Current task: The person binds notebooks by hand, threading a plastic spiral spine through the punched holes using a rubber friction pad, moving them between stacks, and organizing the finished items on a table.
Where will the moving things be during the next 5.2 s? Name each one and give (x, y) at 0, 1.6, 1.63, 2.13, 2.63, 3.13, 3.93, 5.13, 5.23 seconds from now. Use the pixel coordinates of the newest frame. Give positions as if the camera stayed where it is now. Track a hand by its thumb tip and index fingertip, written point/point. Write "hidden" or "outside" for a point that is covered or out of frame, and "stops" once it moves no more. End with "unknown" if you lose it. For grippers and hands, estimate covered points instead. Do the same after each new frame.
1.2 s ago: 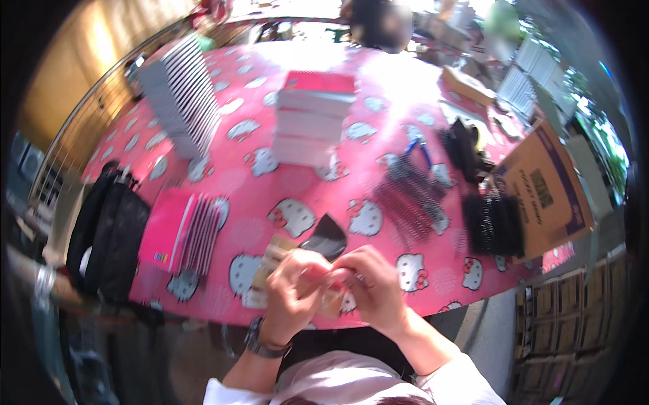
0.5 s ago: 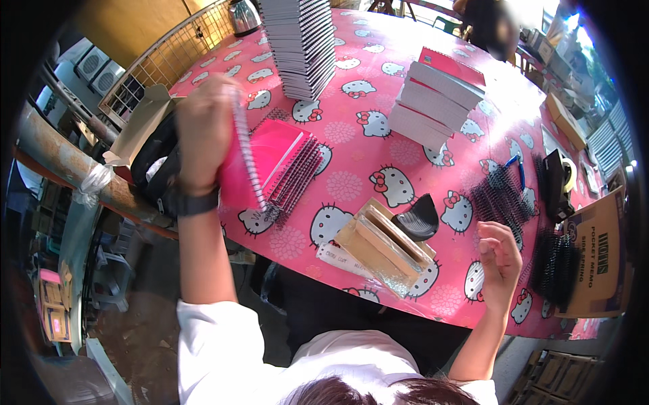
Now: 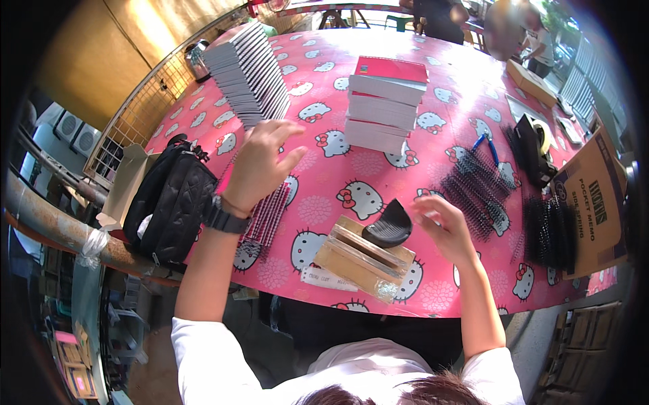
bundle of unbound pink notebooks: (390, 74) (428, 93) (426, 104) (376, 158) (372, 153) (371, 147) (365, 146) (370, 146) (372, 147)
bundle of unbound pink notebooks: (385, 95) (385, 95) (385, 95) (385, 95) (372, 98) (388, 99) (397, 101) (422, 104) (424, 113)
left hand: (303, 150)/(301, 128) (351, 95)/(341, 75) (357, 103)/(345, 80) (372, 169)/(350, 126) (374, 165)/(353, 121) (375, 156)/(360, 123) (378, 157)/(355, 110) (373, 160)/(348, 114) (374, 157)/(343, 117)
right hand: (415, 218)/(412, 206) (459, 114)/(465, 97) (454, 124)/(461, 103) (414, 155)/(422, 126) (410, 95)/(411, 108) (432, 98)/(427, 105) (445, 98)/(434, 105) (474, 114)/(463, 107) (474, 131)/(465, 117)

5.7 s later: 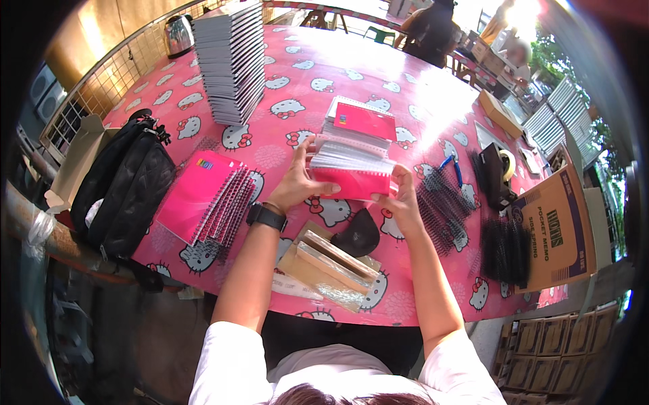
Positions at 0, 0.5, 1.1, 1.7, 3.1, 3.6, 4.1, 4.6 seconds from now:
pink notebook: hidden hidden hidden hidden (368, 198) (344, 262) (345, 266) (345, 271)
left hand: (337, 186)/(313, 137) (344, 183)/(316, 140) (347, 182)/(321, 139) (349, 182)/(322, 139) (320, 213)/(328, 195) (309, 247)/(312, 206) (316, 251)/(313, 227) (320, 258)/(315, 227)
right hand: (372, 196)/(391, 164) (368, 184)/(396, 153) (357, 132)/(363, 112) (339, 121)/(330, 106) (404, 248)/(416, 225) (364, 292)/(387, 258) (419, 218)/(424, 210) (439, 212)/(445, 200)

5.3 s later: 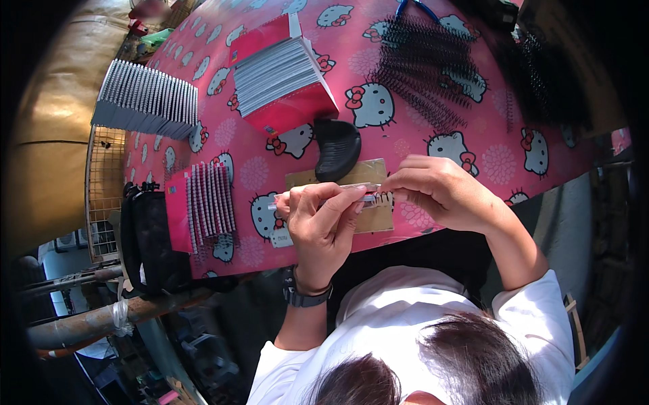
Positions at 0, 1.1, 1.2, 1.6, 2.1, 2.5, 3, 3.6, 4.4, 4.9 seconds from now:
black rubber friction pad: (337, 149) (372, 138) (370, 139) (371, 141) (368, 145) (373, 138) (393, 175) (386, 143) (369, 172) (352, 153)
pink notebook: (333, 199) (320, 204) (320, 204) (320, 204) (320, 204) (320, 204) (335, 204) (332, 196) (331, 204) (329, 198)
black plastic spiral coil: (401, 192) (418, 208) (418, 208) (418, 208) (418, 208) (418, 208) (427, 205) (412, 200) (410, 205) (394, 197)
left hand: (361, 202)/(361, 188) (158, 273)/(149, 255) (156, 278)/(150, 257) (162, 244)/(173, 224) (168, 224)/(164, 222) (159, 232)/(144, 233) (342, 209)/(336, 200) (360, 209)/(355, 194) (354, 214)/(334, 190) (316, 206)/(282, 182)
right hand: (400, 198)/(383, 181) (383, 170)/(371, 122) (381, 171)/(369, 123) (383, 174)/(373, 124) (384, 178)/(367, 128) (390, 173)/(370, 129) (409, 208)/(383, 164) (414, 169)/(384, 134) (402, 210)/(371, 164) (370, 191)/(356, 157)

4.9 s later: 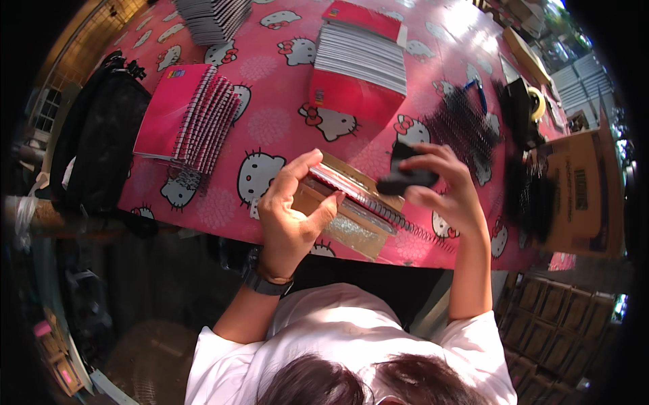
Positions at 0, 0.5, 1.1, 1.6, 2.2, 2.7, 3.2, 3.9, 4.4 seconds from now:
black rubber friction pad: (408, 171) (383, 187) (391, 158) stops
pink notebook: (350, 194) (344, 192) (362, 191) (377, 201) (378, 208) (162, 70) (171, 103) stops
black plastic spiral coil: (404, 224) (391, 219) (383, 194) (395, 205) (401, 211) (113, 60) (149, 78) (197, 103) (197, 103)
left hand: (336, 196)/(317, 153) (332, 191)/(316, 151) (372, 198)/(376, 183) (384, 211)/(394, 196) (393, 215)/(401, 206) (115, 118)/(107, 108) (250, 97)/(243, 70) (347, 98)/(360, 88) (341, 102)/(352, 84)
right hand: (404, 211)/(402, 176) (382, 207)/(377, 169) (389, 224)/(397, 178) (393, 221)/(415, 183) (393, 219)/(413, 206) (450, 186)/(476, 149) (412, 172)/(418, 157) (403, 178)/(406, 164) (404, 177)/(408, 163)

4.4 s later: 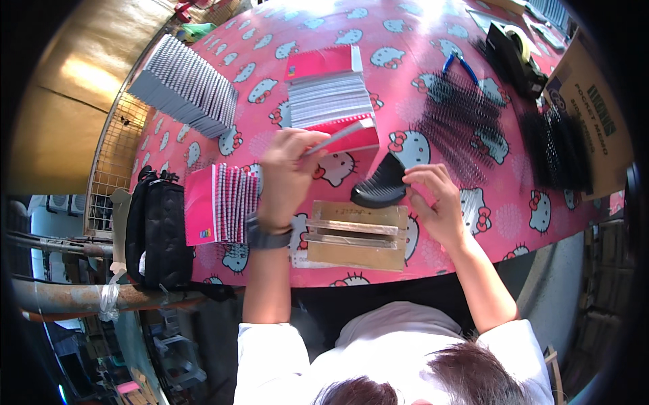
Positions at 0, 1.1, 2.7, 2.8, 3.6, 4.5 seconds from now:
black rubber friction pad: (381, 184) (381, 184) (381, 184) (381, 184) (421, 217) (381, 195)
pink notebook: (335, 139) (377, 245) (352, 231) (353, 230) (356, 237) (345, 232)
black plastic spiral coil: hidden (464, 160) (442, 250) (442, 249) (433, 253) (417, 242)
left hand: (324, 155)/(323, 137) (348, 244)/(366, 231) (400, 245)/(399, 234) (403, 245)/(400, 234) (388, 251)/(374, 200) (340, 236)/(309, 201)
right hand: (412, 192)/(409, 179) (466, 141)/(466, 133) (417, 229)/(400, 190) (416, 220)/(400, 179) (476, 233)/(426, 211) (391, 213)/(387, 185)

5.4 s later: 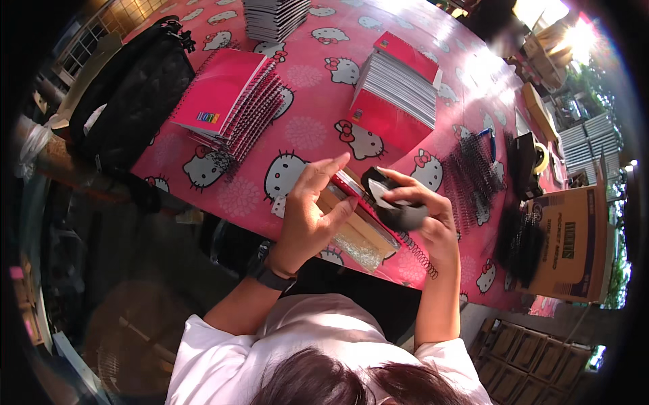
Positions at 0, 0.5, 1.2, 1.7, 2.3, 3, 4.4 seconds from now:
black rubber friction pad: (393, 200) (410, 198) (373, 188) (401, 190) (403, 182) stops
pink notebook: (360, 202) (365, 209) (357, 203) (378, 216) (388, 222) (389, 197) (218, 91)
pink notebook: hidden hidden hidden hidden (402, 126) (402, 126) (388, 130)
black plastic spiral coil: (408, 239) (398, 235) (382, 223) (400, 231) (400, 218) (400, 187) (240, 100)
left hand: (351, 201)/(350, 156) (355, 204)/(362, 198) (332, 192)/(338, 170) (357, 193)/(377, 178) (387, 218)/(390, 207) (367, 160)/(356, 155) (366, 122)/(387, 111)
right hand: (423, 227)/(387, 196) (433, 229)/(405, 193) (391, 217)/(376, 187) (396, 215)/(412, 179) (393, 221)/(402, 213) (453, 218)/(473, 189) (405, 223)/(407, 214)

